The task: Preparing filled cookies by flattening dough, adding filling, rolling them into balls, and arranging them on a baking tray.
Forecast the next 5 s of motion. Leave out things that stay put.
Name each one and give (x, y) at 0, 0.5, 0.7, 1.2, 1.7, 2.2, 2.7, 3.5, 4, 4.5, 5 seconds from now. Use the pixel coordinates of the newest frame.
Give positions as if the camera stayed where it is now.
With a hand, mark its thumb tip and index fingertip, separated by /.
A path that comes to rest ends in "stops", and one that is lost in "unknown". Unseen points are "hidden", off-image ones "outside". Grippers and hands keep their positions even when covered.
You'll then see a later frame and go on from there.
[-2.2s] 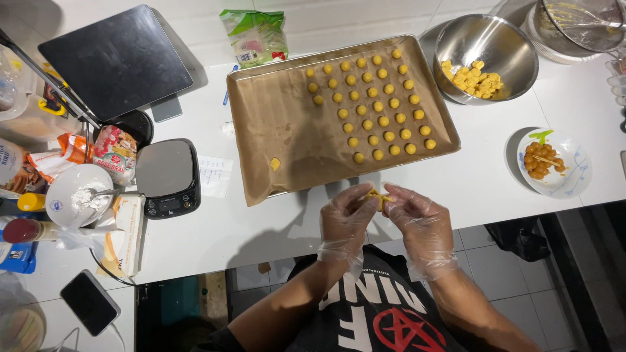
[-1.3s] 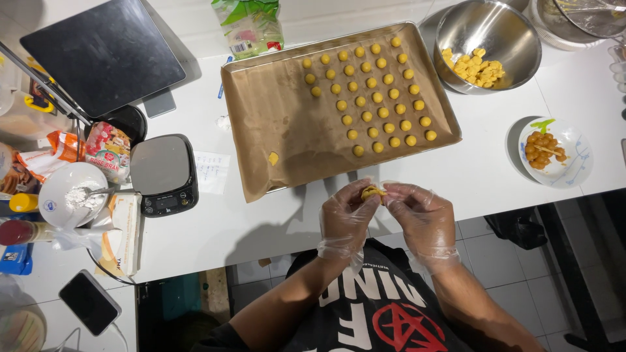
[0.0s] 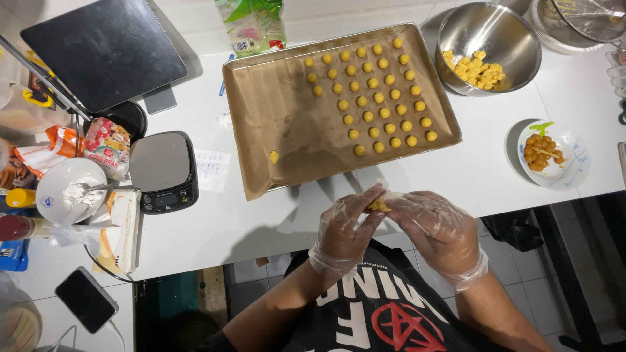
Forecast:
filled yellow dough ball: (378, 206) (386, 207) (388, 216) (377, 198) (380, 202) (393, 205) (389, 211) (387, 204) (394, 215) (425, 213) (504, 187)
left hand: (386, 211)/(380, 184) (389, 209)/(388, 191) (388, 208)/(386, 197) (368, 199)/(369, 186) (369, 199)/(375, 190) (388, 218)/(383, 189) (392, 216)/(393, 201) (381, 211)/(377, 191) (388, 215)/(392, 201) (426, 217)/(430, 193) (494, 194)/(503, 171)
right hand: (391, 211)/(389, 208) (392, 209)/(390, 205) (389, 211)/(388, 207) (398, 208)/(397, 207) (399, 215)/(394, 206) (392, 209)/(400, 196) (379, 217)/(387, 209) (405, 212)/(406, 188) (408, 213)/(401, 202) (434, 210)/(430, 197) (505, 203)/(523, 182)

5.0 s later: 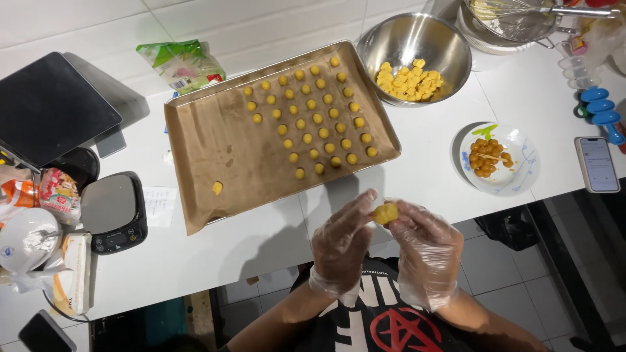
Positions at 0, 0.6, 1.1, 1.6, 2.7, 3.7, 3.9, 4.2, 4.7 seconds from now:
filled yellow dough ball: (385, 213) (392, 188) hidden hidden hidden hidden hidden hidden hidden
left hand: (369, 224)/(370, 201) (374, 158)/(399, 138) (380, 170)/(447, 163) (389, 209)/(436, 157) (272, 213)/(319, 165) (256, 201)/(336, 192) (257, 208)/(327, 201) (232, 231)/(275, 224) (204, 246)/(226, 234)
right hand: (390, 230)/(400, 208) (460, 198)/(436, 143) (442, 240)/(430, 141) (428, 234)/(385, 157) (424, 245)/(366, 167) (257, 256)/(249, 190) (238, 225)/(228, 185) (218, 287)/(209, 191) (215, 275)/(230, 169)

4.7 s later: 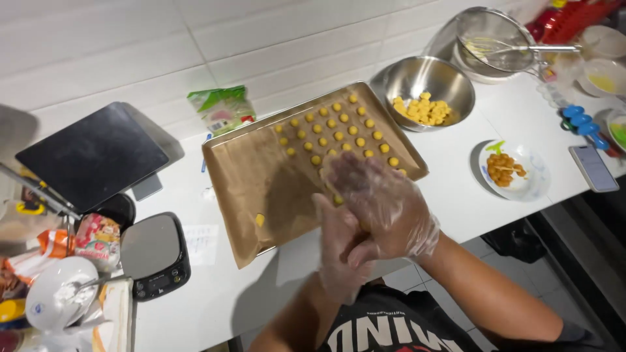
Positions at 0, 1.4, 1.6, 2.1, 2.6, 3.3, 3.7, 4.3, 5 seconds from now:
left hand: (311, 259)/(334, 243) (344, 254)/(322, 201) (305, 219)/(339, 178) (309, 293)/(281, 201) (271, 210)/(338, 175) (263, 199)/(339, 165) (308, 266)/(279, 169) (258, 204)/(323, 173) (253, 213)/(305, 163)
right hand: (364, 269)/(372, 171) (342, 286)/(307, 192) (335, 297)/(283, 210) (316, 283)/(271, 190) (315, 293)/(270, 196) (324, 310)/(272, 215) (374, 212)/(359, 170) (316, 319)/(250, 225) (320, 287)/(279, 203)

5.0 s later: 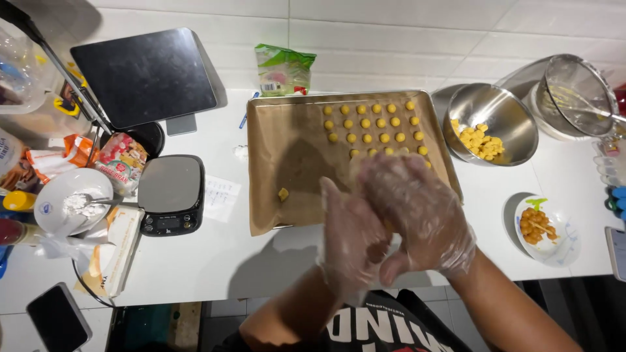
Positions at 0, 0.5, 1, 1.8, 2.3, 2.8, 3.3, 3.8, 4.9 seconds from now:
filled yellow dough ball: hidden hidden hidden (373, 224) (384, 241) (384, 245) (384, 238) (387, 235) (381, 242)
left hand: (326, 190)/(395, 156) (314, 174)/(396, 149) (327, 184)/(407, 165) (372, 185)/(403, 176) (365, 188)/(416, 179) (367, 190)/(419, 181) (384, 194)/(396, 200) (385, 197)/(404, 175) (362, 200)/(395, 183)
right hand: (378, 289)/(352, 188) (362, 302)/(325, 199) (363, 301)/(325, 202) (460, 259)/(471, 206) (391, 253)/(380, 227) (402, 257)/(388, 252) (399, 264)/(393, 230) (403, 298)/(400, 226) (396, 256)/(415, 217)

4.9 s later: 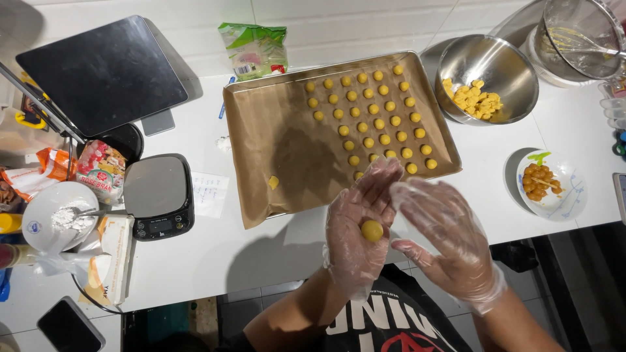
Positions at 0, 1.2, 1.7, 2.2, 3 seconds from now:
filled yellow dough ball: (372, 231) (332, 136) hidden hidden (327, 136)
left hand: (347, 189)/(381, 166) (298, 150)/(305, 143) (300, 148)/(308, 143) (303, 144)/(310, 138) (318, 126)/(315, 114)
right hand: (388, 245)/(402, 205) (329, 136)/(323, 125) (324, 136)/(319, 127) (323, 138)/(314, 117) (332, 145)/(333, 127)

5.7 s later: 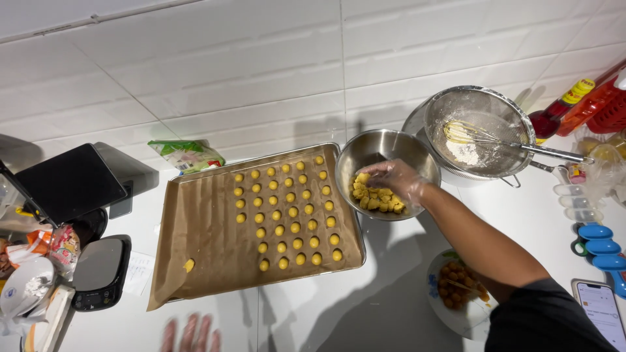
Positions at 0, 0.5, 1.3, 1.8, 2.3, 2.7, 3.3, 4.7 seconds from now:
yellow dough piece: (363, 178) (351, 226) (323, 334) (321, 339) (325, 322) (328, 317) (323, 313) (274, 328)
small yellow dough scrap: hidden hidden hidden (345, 322) (346, 302) (344, 299) (328, 301) (283, 308)
right hand: (366, 184)/(361, 174) (337, 316)/(332, 295) (324, 348)/(314, 332) (348, 335)/(349, 320) (333, 329)/(348, 286) (326, 314)/(321, 309) (332, 317)/(331, 290) (270, 331)/(279, 301)

